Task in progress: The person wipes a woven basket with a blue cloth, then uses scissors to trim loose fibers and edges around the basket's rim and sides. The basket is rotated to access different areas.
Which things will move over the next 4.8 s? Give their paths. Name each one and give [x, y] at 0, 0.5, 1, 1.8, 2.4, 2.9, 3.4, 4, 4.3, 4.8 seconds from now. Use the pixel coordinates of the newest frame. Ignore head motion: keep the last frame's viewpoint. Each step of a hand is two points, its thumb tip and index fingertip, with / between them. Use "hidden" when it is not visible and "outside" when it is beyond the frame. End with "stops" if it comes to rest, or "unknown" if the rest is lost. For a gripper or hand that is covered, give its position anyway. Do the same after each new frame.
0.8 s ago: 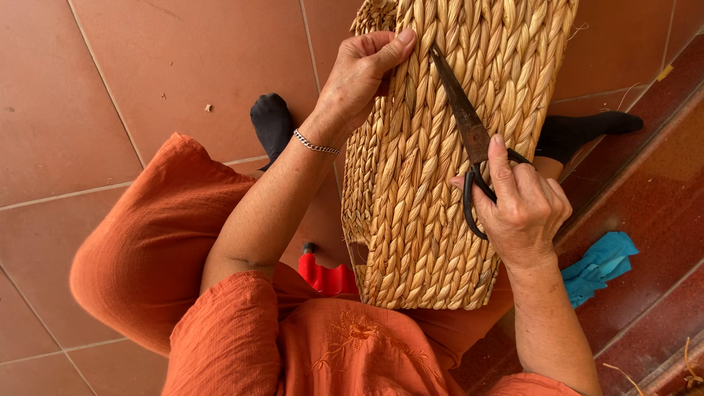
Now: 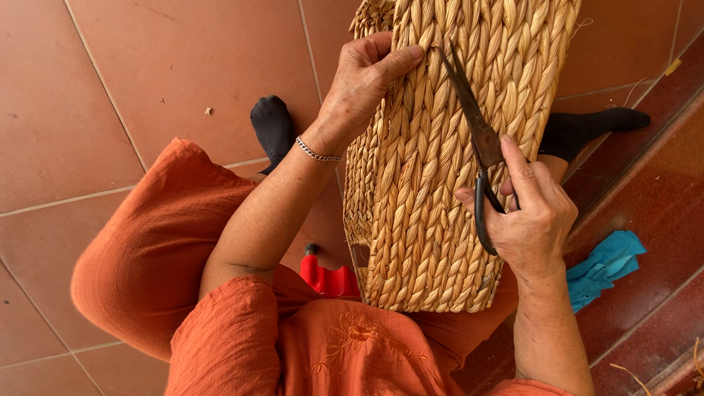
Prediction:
woven straw basket: [449, 156] [447, 156] [443, 155] [412, 162] [413, 162] [413, 164] [403, 160] [386, 179] [372, 181] [347, 167]
black-handled metal scissors: [487, 152] [468, 131] [537, 140] [475, 181] [509, 191] [528, 176] [498, 210] [498, 248] [479, 258] [452, 254]
left hand: [417, 51]/[419, 63] [414, 51]/[416, 61] [409, 48]/[412, 44] [352, 37]/[379, 36] [344, 42]/[376, 39] [350, 49]/[383, 46] [316, 40]/[368, 32] [309, 43]/[344, 40] [300, 40]/[327, 52] [273, 133]/[291, 114]
right hand: [452, 192]/[503, 139] [439, 167]/[488, 118] [504, 160]/[544, 130] [447, 209]/[493, 176] [500, 224]/[514, 180] [531, 198]/[519, 192] [484, 239]/[510, 193] [492, 270]/[493, 242] [475, 279]/[467, 255] [424, 270]/[439, 254]

